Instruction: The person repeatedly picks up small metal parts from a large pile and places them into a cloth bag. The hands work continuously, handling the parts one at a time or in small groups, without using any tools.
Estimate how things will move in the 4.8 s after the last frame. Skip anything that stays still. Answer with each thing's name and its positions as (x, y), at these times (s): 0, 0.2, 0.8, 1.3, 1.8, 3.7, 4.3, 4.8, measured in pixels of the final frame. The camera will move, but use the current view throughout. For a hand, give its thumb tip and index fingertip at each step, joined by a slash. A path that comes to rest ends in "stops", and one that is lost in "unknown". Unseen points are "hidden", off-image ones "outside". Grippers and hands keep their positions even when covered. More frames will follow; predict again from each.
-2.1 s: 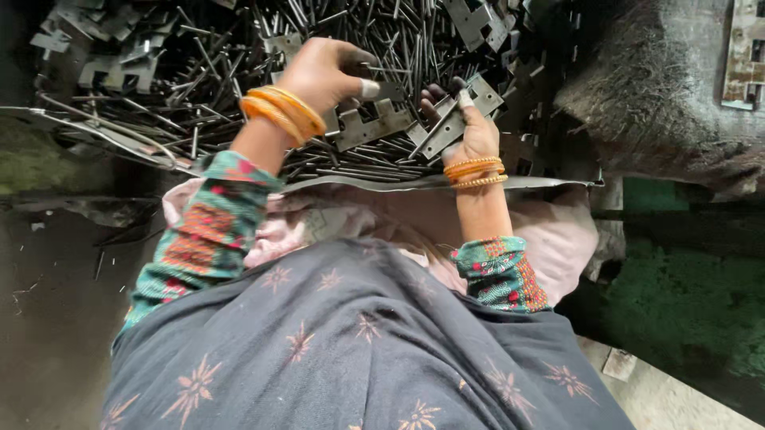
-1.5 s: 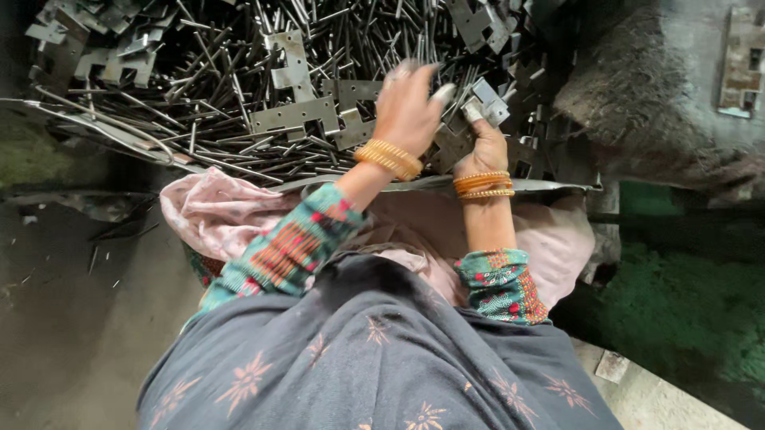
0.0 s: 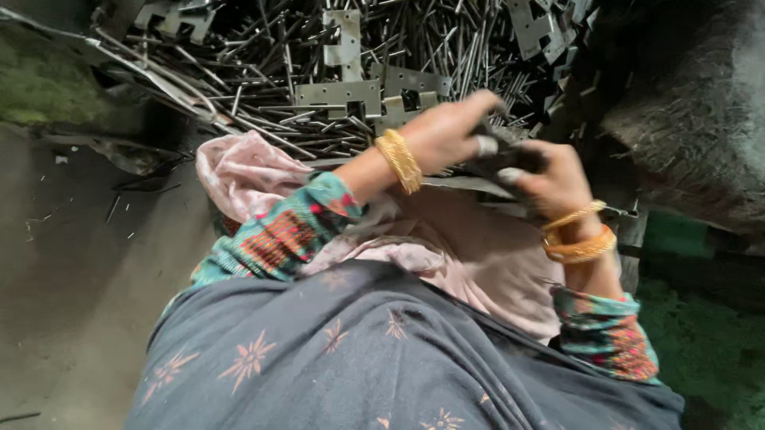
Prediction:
steel hinge leaf with pin: (507, 153) (567, 146) outside outside outside hidden hidden hidden
notched steel hinge leaf: (338, 96) (370, 106) (504, 120) hidden hidden hidden hidden hidden
notched steel hinge leaf: (400, 115) (400, 115) (400, 115) (400, 115) (400, 115) (400, 115) (400, 115) (439, 115)
grey steel hinge leaf: (412, 82) (412, 82) (412, 82) (425, 84) (435, 85) hidden hidden hidden
notched steel hinge leaf: (344, 44) (344, 44) (344, 44) (344, 44) (344, 44) (370, 23) hidden hidden
shiny hinge leaf: hidden hidden hidden hidden hidden hidden (506, 119) (554, 122)
left hand: (475, 139)/(479, 111) (367, 108)/(373, 86) (459, 128)/(447, 115) (407, 85)/(403, 66) (405, 80)/(400, 59) (373, 46)/(369, 46) (417, 113)/(426, 90) (405, 113)/(405, 103)

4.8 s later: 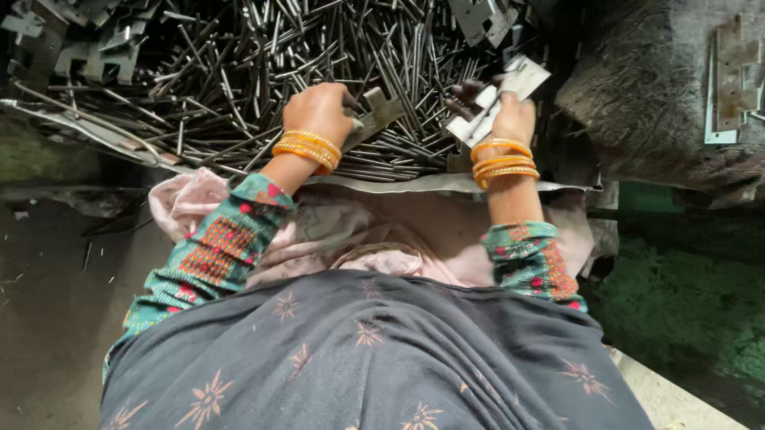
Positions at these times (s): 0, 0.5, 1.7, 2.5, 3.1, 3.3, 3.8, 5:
notched steel hinge leaf: (373, 117) (413, 122) hidden hidden hidden hidden hidden hidden
shiny hinge leaf: (498, 100) (433, 106) hidden hidden hidden hidden hidden hidden
steel hinge leaf with pin: hidden hidden hidden (550, 31) (442, 101) (426, 101) (548, 46) hidden
left hand: (346, 116)/(346, 106) (392, 133)/(375, 114) (428, 93)/(457, 84) outside (421, 95)/(411, 79) (396, 124)/(391, 114) unknown
right hand: (496, 94)/(490, 81) (417, 95)/(404, 86) (518, 98)/(506, 90) (522, 37)/(521, 40) (473, 90)/(447, 77) (423, 86)/(421, 74) (553, 89)/(576, 72) outside

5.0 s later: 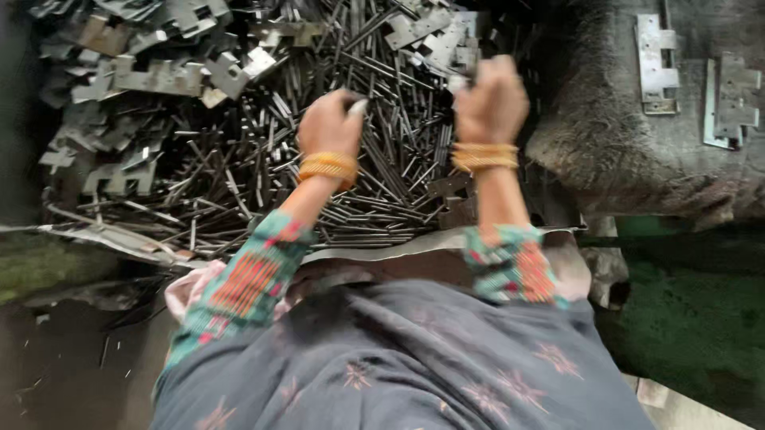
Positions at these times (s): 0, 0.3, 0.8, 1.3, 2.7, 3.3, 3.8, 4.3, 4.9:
steel hinge leaf with pin: (469, 66) (672, 137) (425, 193) (386, 196) hidden hidden hidden hidden hidden
grey steel hinge leaf: (418, 29) (418, 22) (351, 151) (369, 215) hidden hidden hidden hidden hidden
steel hinge leaf with pin: hidden hidden hidden hidden hidden hidden (659, 165) (428, 194) (406, 244)
notched steel hinge leaf: hidden hidden hidden hidden hidden hidden hidden (395, 150) (399, 242)
left hand: (363, 105)/(355, 104) (427, 38)/(422, 40) (327, 146)/(318, 130) (372, 224)/(355, 206) (324, 170)/(311, 162) (375, 142)/(374, 140) (431, 95)/(425, 94) (373, 159)/(371, 147) (382, 245)/(387, 230)
right hand: (459, 84)/(475, 83) (672, 108)/(668, 102) (426, 174)/(419, 165) (376, 195)/(374, 178) (416, 125)/(437, 121) (463, 139)/(467, 147) (649, 151)/(660, 142) (442, 175)/(419, 166) (408, 249)/(412, 220)

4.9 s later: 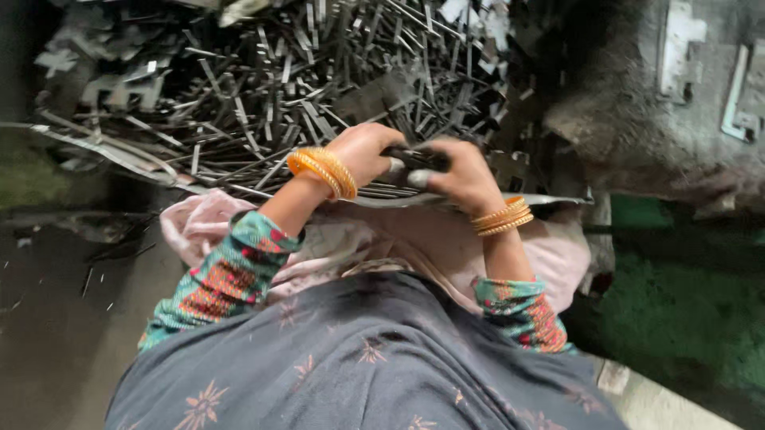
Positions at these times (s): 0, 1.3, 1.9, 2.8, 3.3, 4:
tarnished hinge leaf with pin: hidden hidden hidden (496, 153) (431, 132) (422, 94)
grey steel hinge leaf: hidden (369, 95) (369, 95) (416, 125) (408, 144) hidden
left hand: (392, 159)/(397, 147) outside (347, 96)/(343, 88) (399, 122)/(380, 102) (397, 129)/(389, 115) outside
right hand: (417, 161)/(424, 134) (366, 111)/(337, 120) (397, 79)/(405, 68) (500, 137)/(495, 129) (444, 120)/(437, 114) (434, 118)/(442, 102)

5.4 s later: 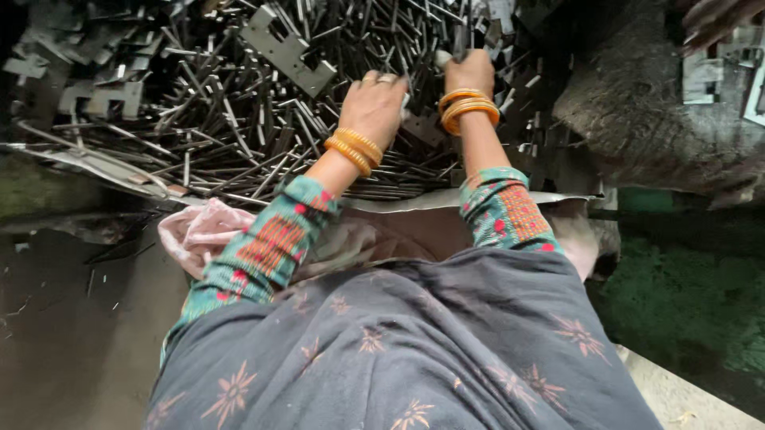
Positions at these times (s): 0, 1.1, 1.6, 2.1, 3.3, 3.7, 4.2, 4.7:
notched steel hinge leaf: (287, 51) (287, 51) (287, 51) (394, 61) hidden hidden hidden hidden
shiny hinge leaf with pin: hidden hidden hidden hidden (512, 140) (425, 127) (339, 156) (383, 181)
left hand: (399, 112)/(403, 90) (405, 145)/(386, 126) (378, 98)/(361, 82) (355, 76)/(355, 58) (469, 27)/(453, 21) (397, 169)/(403, 158) (318, 173)/(322, 158) (59, 3)/(62, 17)
right hand: (440, 63)/(462, 68) (431, 106)/(409, 104) (461, 146)/(469, 125) (647, 72)/(709, 52) (518, 127)/(516, 112) (439, 109)/(412, 107) (333, 166)/(338, 130) (389, 192)/(392, 171)

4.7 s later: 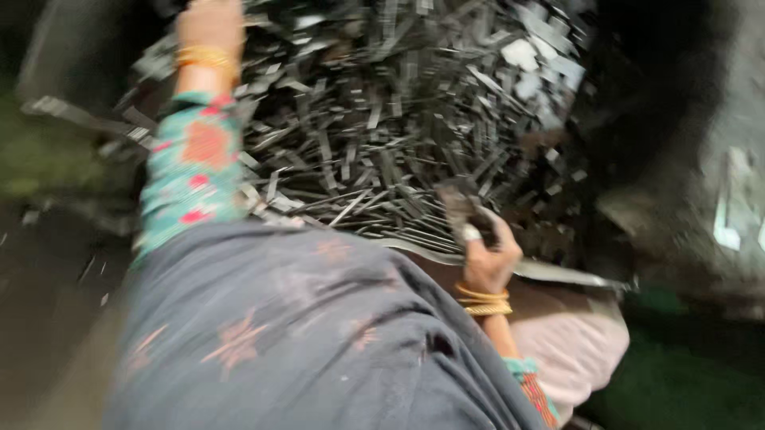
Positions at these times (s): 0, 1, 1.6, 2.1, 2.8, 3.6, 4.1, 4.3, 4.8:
shiny hinge leaf with pin: (466, 213) outside hidden hidden hidden hidden hidden hidden hidden
rusty brown hinge leaf: (540, 143) (540, 143) (540, 143) (570, 113) (480, 169) (480, 183) outside outside outside
steel hinge leaf with pin: hidden hidden hidden (539, 158) (518, 183) (495, 185) outside outside outside
left hand: outside/(228, 8) (559, 107)/(557, 95) (436, 129)/(437, 126) (551, 102)/(536, 94) (485, 139)/(491, 122) (462, 149)/(468, 142) (394, 57)/(376, 31) (393, 59)/(382, 53) (420, 171)/(423, 168)
right hand: (469, 224)/(477, 206) outside (528, 150)/(549, 153) (504, 168)/(515, 166) (537, 160)/(518, 150) (485, 205)/(486, 189) outside (715, 137)/(756, 134) (518, 146)/(522, 137)

